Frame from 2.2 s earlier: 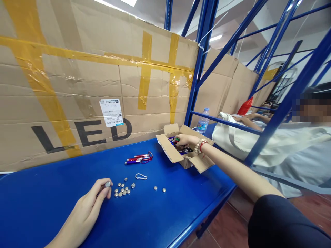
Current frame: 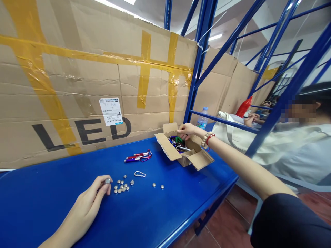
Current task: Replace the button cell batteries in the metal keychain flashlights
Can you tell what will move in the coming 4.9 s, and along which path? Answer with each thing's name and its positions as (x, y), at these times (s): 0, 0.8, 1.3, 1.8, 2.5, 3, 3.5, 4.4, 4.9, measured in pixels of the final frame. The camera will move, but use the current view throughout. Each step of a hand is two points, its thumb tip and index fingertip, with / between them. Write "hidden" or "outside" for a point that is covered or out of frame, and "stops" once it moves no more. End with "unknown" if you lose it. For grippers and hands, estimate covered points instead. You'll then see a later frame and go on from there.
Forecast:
silver button cell battery: hidden hidden hidden hidden hidden hidden (129, 167) (111, 185) hidden
right hand: (174, 133)/(178, 136) (176, 153)/(171, 146) (179, 137)/(175, 137) (174, 146)/(174, 146) (175, 148)/(174, 146) (174, 146)/(174, 146) (128, 168)/(132, 166) (110, 187)/(112, 185) (150, 192)/(147, 183)

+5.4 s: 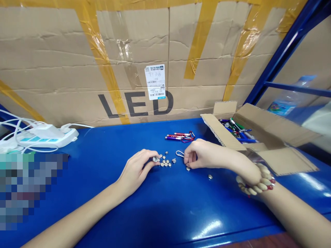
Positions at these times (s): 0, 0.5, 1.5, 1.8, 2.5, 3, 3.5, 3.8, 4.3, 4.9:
silver flashlight body: (154, 159) (154, 164) (158, 160) (158, 162) (155, 162) (157, 163) (159, 165) (160, 166) (155, 163) (157, 161)
silver button cell battery: (188, 168) hidden hidden hidden hidden (184, 171) (182, 173) (167, 160) hidden hidden
left hand: (156, 160)/(160, 158) (162, 169)/(169, 168) (159, 162)/(161, 159) (161, 164)/(162, 161) (159, 163)/(160, 160) (163, 168)/(160, 160) (163, 169)/(161, 162) (165, 170)/(162, 164) (161, 163)/(159, 160) (163, 163)/(159, 160)
right hand: (191, 166)/(187, 166) (175, 170)/(172, 167) (167, 166)/(168, 164) (166, 164)/(162, 164) (171, 166)/(170, 160) (185, 173)/(184, 168) (184, 178)/(182, 175) (169, 165)/(167, 163) (164, 168)/(159, 164) (208, 183)/(204, 176)

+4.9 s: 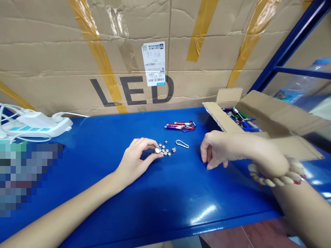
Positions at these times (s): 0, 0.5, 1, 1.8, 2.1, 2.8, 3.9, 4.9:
silver flashlight body: (156, 150) (159, 151) (157, 153) (155, 147) (157, 149) (159, 160) (152, 150) (144, 151)
silver carabiner clip: (182, 144) (182, 144) hidden hidden hidden hidden (179, 143) (160, 156)
silver flashlight end cap: (174, 149) (174, 149) (173, 150) (172, 151) (167, 144) (167, 160) (160, 146) (147, 147)
silver button cell battery: (206, 165) (182, 157) (160, 152) hidden hidden hidden hidden hidden
left hand: (162, 152)/(158, 149) (163, 155)/(162, 150) (162, 156)/(163, 151) (154, 148)/(160, 144) (156, 150)/(163, 149) (161, 162)/(167, 158) (157, 149)/(161, 147) (156, 148)/(148, 157)
right hand: (209, 172)/(205, 164) (182, 161)/(182, 160) (164, 151)/(161, 153) (172, 151)/(172, 151) (168, 144)/(168, 144) (164, 163)/(168, 160) (176, 148)/(178, 142) (163, 160)/(156, 153)

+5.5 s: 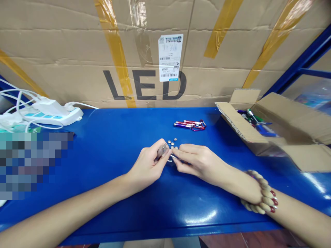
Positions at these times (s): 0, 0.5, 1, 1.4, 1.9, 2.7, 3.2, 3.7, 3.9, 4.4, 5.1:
silver flashlight body: (161, 152) (169, 151) (163, 145) (166, 160) (168, 158) (172, 144) (166, 139) (170, 143) (163, 153) (162, 153) (168, 150)
silver carabiner clip: (173, 157) (177, 142) (176, 138) hidden hidden (190, 150) (183, 139) (178, 140) (175, 149) (173, 151) (174, 148)
silver flashlight end cap: (164, 147) (174, 149) (171, 141) hidden hidden hidden (179, 139) (173, 141) hidden hidden hidden
left hand: (171, 150)/(161, 158) (174, 153)/(173, 158) (169, 147)/(172, 143) (174, 162)/(178, 158) (173, 158)/(173, 148) (159, 137)/(159, 136) (163, 136)/(161, 149) (171, 143)/(171, 152) (176, 151)/(176, 155) (169, 149)/(167, 160) (172, 147)/(170, 158)
right hand: (174, 159)/(173, 161) (183, 149)/(173, 140) (182, 144)/(174, 141) (171, 159)/(167, 167) (173, 156)/(159, 154) (175, 142)/(166, 144) (178, 143)/(169, 134) (180, 140)/(176, 150) (175, 148)/(179, 162) (175, 158)/(165, 149) (175, 152)/(173, 151)

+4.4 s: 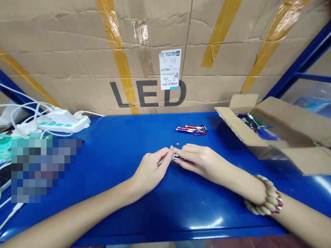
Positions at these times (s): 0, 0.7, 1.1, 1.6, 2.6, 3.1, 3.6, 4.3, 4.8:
silver flashlight body: (165, 157) (170, 154) (171, 153) (168, 155) (168, 154) (160, 139) stops
silver carabiner clip: (175, 156) (176, 153) (177, 145) (193, 141) stops
silver flashlight end cap: hidden hidden (176, 150) (175, 150) (184, 148) stops
left hand: (172, 153)/(171, 165) (175, 151)/(173, 162) (176, 152)/(175, 162) (177, 154)/(177, 156) (164, 151)/(173, 151) (166, 142)/(162, 145) (170, 143)/(164, 145) stops
right hand: (177, 162)/(168, 154) (177, 156)/(176, 156) (179, 150)/(177, 149) (191, 140)/(193, 142) (186, 145)/(184, 147) (241, 101)/(235, 98) (247, 135)/(241, 128) (261, 118)/(256, 111) (256, 128)/(254, 127)

